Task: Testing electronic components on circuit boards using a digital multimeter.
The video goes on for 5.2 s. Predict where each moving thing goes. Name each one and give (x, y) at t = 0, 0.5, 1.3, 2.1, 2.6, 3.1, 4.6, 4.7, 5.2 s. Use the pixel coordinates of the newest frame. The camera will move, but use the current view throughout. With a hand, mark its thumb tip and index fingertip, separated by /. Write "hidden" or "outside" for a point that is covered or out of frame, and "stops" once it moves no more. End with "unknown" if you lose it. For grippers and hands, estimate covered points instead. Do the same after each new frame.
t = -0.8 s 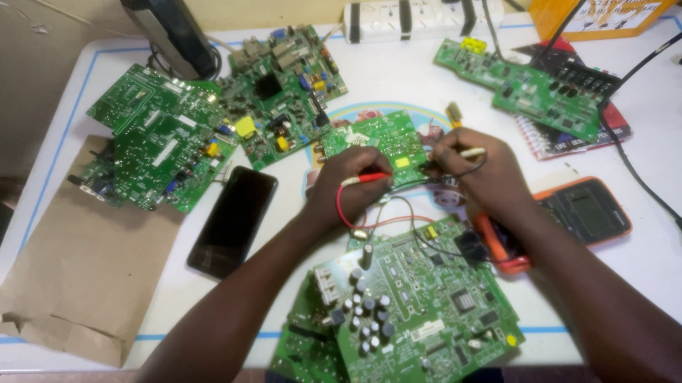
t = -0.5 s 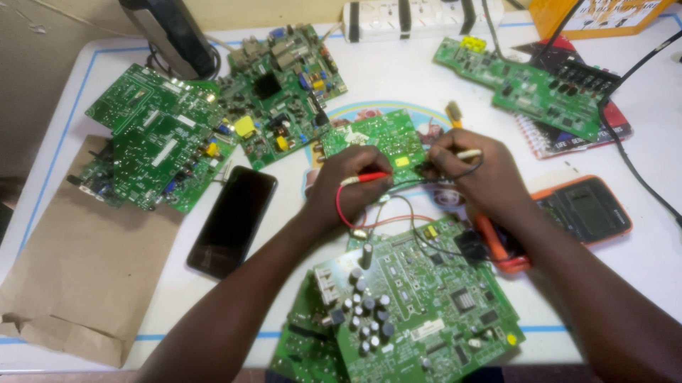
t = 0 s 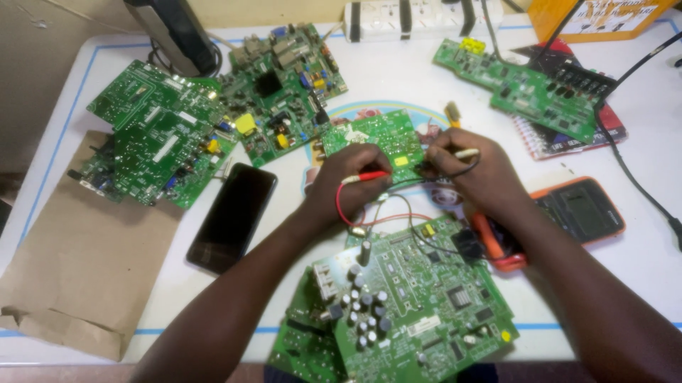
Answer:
small green circuit board with yellow transformer: (376, 150) (376, 150) (376, 150) (380, 158) (393, 135) (417, 161) (387, 147) stops
red multimeter probe: (369, 176) (372, 181) (369, 184) (331, 161) (293, 133) (329, 153) (316, 143) stops
black multimeter probe with cream tape: (455, 155) (462, 158) (456, 148) (457, 148) (481, 128) (510, 125) (479, 140) stops
left hand: (395, 182)/(390, 176) (398, 190)/(393, 177) (394, 193)/(388, 183) (337, 152)/(333, 158) (324, 135)/(327, 117) (368, 151)/(357, 134) (350, 152)/(332, 123) stops
right hand: (429, 149)/(430, 156) (434, 151)/(431, 154) (428, 150)/(428, 139) (431, 163)/(425, 143) (445, 149)/(451, 117) (482, 118)/(476, 128) (450, 143)/(448, 144) (450, 143)/(449, 143) (454, 141)/(456, 138)

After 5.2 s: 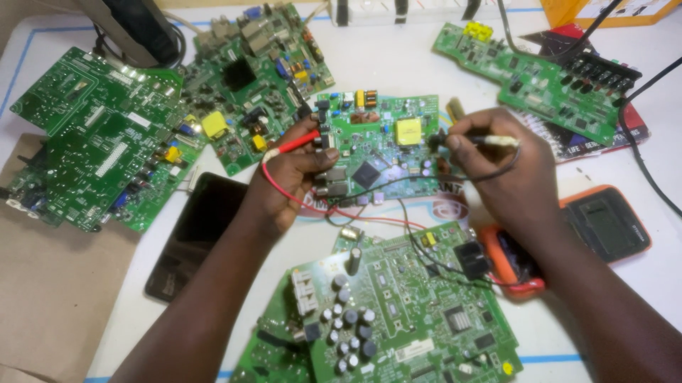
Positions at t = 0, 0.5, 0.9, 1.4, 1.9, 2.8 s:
right hand: (455, 141)/(458, 138) (448, 149)/(446, 144) (448, 148)/(446, 142) (447, 149)/(446, 145) (448, 150)/(446, 149) (450, 146)/(451, 147)

